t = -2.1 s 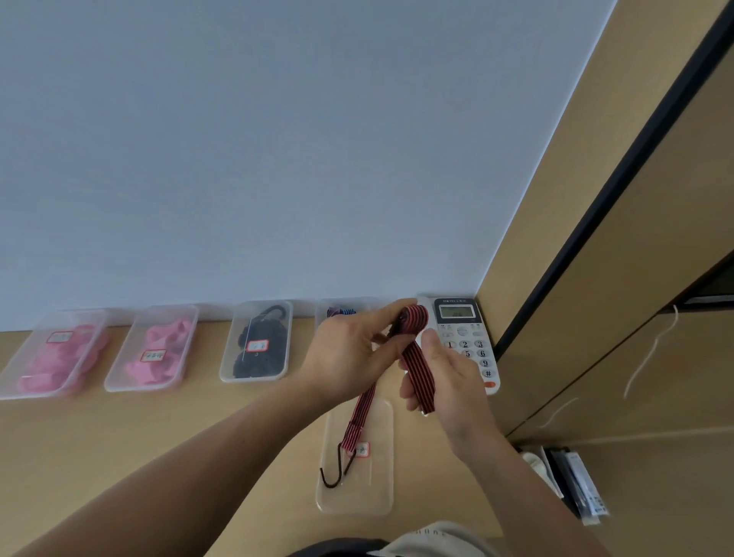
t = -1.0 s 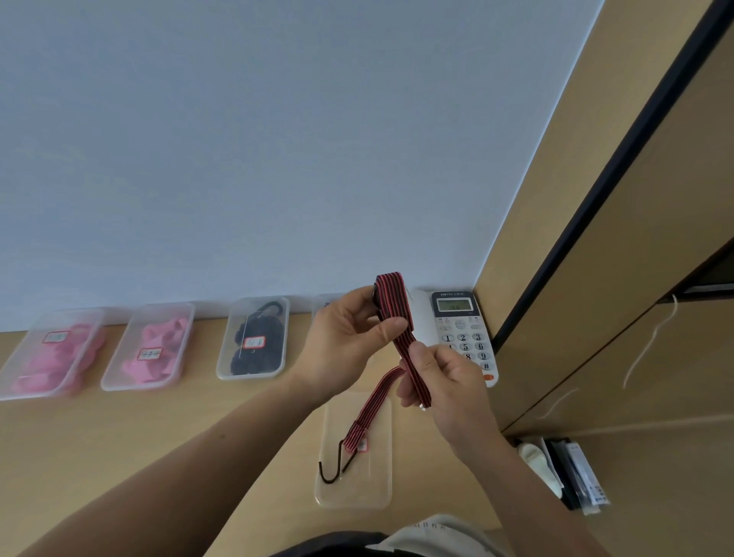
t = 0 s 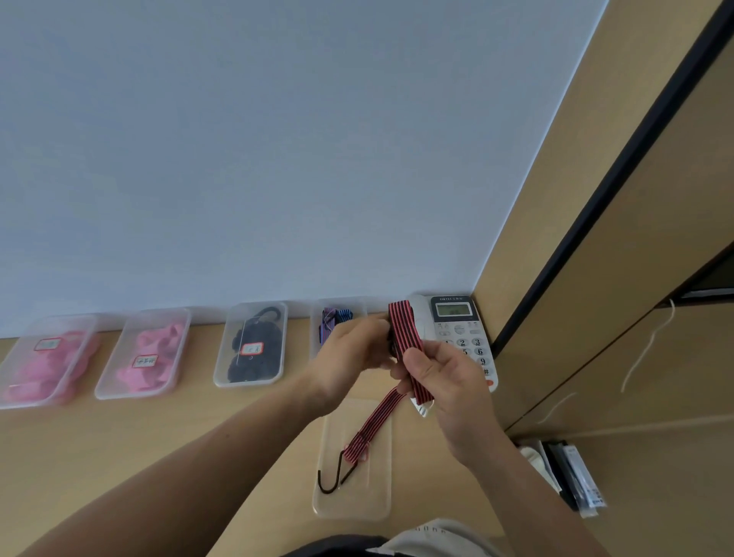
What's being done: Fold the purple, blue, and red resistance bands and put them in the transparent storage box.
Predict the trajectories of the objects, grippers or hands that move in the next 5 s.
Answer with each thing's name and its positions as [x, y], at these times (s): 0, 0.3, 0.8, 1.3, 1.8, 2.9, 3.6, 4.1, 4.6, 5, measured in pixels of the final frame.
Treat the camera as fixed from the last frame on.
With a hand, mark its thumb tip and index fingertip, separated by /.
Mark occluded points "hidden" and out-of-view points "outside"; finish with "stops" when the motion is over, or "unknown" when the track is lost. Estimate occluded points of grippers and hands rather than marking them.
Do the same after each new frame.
red and black striped resistance band: [407, 339] [402, 322] [414, 350] [412, 338] [401, 324] [404, 329] [416, 340] [409, 333] [405, 322] [418, 350]
left hand: [393, 326]/[413, 340] [402, 323]/[403, 300] [400, 346]/[409, 306] [389, 330]/[393, 300] [403, 331]/[403, 306] [401, 322]/[411, 341] [402, 342]/[415, 302] [391, 320]/[409, 329] [408, 332]/[401, 293] [403, 346]/[417, 310]
right hand: [407, 355]/[398, 355] [404, 354]/[399, 373] [430, 328]/[407, 374] [427, 338]/[406, 364] [418, 343]/[405, 375] [414, 347]/[400, 364] [435, 324]/[399, 365] [421, 343]/[403, 358] [405, 362]/[398, 368] [426, 349]/[392, 362]

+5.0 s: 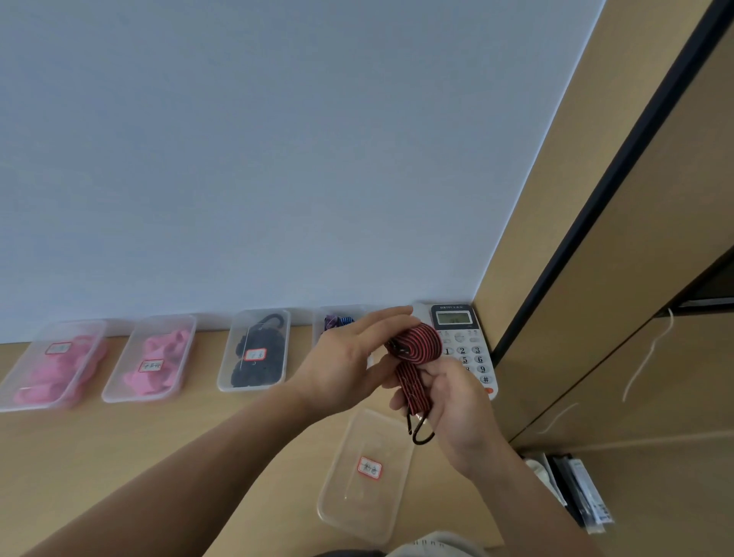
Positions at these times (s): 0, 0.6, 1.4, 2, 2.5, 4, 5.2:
red and black striped resistance band: [415, 354] [397, 349] [329, 353] [334, 334] [342, 326] [351, 354] [348, 360]
left hand: [401, 350]/[415, 316] [396, 344]/[398, 339] [319, 337]/[327, 339] [324, 328]/[322, 328] [327, 322]/[328, 324] [357, 383]/[333, 350] [341, 366]/[336, 362]
right hand: [423, 354]/[390, 365] [382, 375]/[382, 331] [318, 384]/[331, 324] [345, 346]/[337, 318] [351, 338]/[341, 311] [359, 358]/[340, 344] [357, 343]/[341, 344]

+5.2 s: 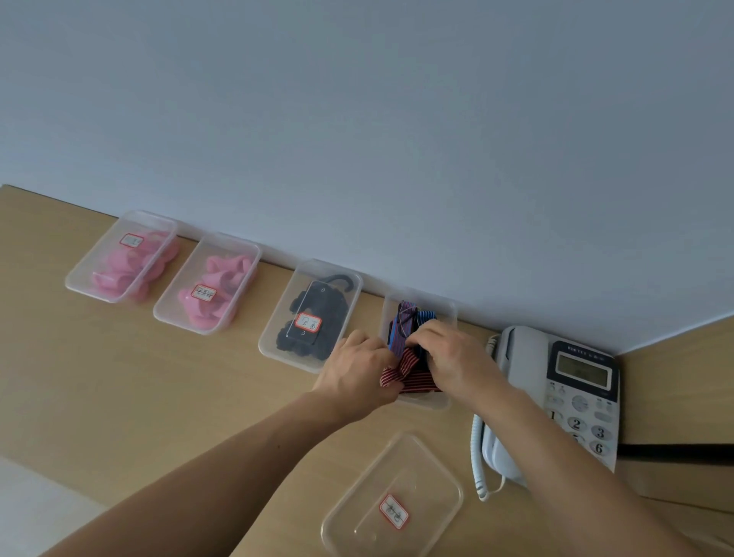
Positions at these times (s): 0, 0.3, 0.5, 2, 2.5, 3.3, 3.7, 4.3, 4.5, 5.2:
transparent box lid with label: [392, 508] [392, 508] [392, 508] [393, 510] [397, 504] [406, 471] [418, 372] [417, 352] stops
left hand: [401, 378]/[398, 365] [402, 379]/[402, 346] [406, 368]/[403, 353] [378, 443]/[401, 410] [352, 485]/[369, 460] [361, 446]/[366, 423] [382, 348]/[376, 354] [383, 323]/[381, 327] [383, 325]/[383, 329] [435, 352]/[420, 298]
right hand: [432, 356]/[412, 348] [432, 349]/[428, 337] [434, 340]/[431, 333] [408, 474]/[433, 437] [384, 513]/[434, 539] [418, 483]/[441, 467] [426, 368]/[449, 362] [441, 332]/[455, 330] [454, 335]/[463, 335] [454, 340]/[460, 344]

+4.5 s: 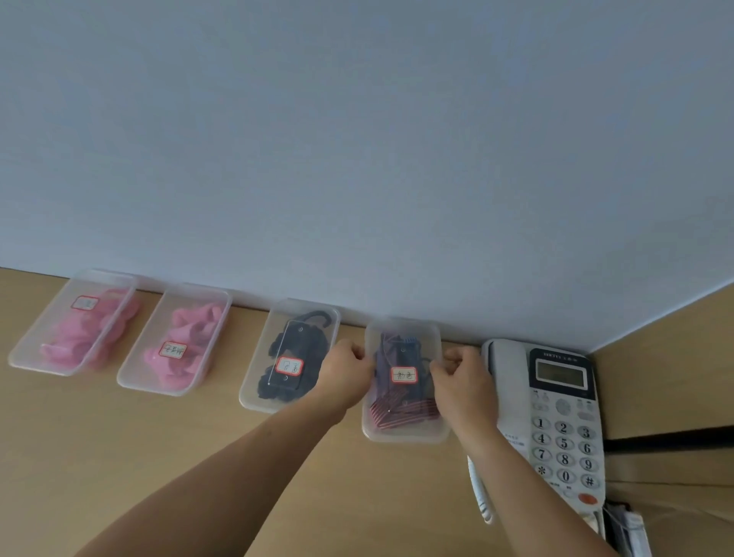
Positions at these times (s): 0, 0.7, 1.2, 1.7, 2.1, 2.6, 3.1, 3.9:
left hand: [366, 357]/[366, 362] [421, 379]/[399, 326] [428, 387]/[405, 329] [429, 385]/[421, 331] [428, 377]/[419, 330] [427, 376]/[414, 327] [422, 384]/[400, 331] [409, 378]/[399, 333]
right hand: [437, 358]/[445, 356] [438, 362]/[443, 365] [443, 326]/[442, 333] [439, 355]/[436, 366] [441, 391]/[435, 403] [429, 422]/[433, 420] [414, 423]/[429, 422] [440, 385]/[434, 392]

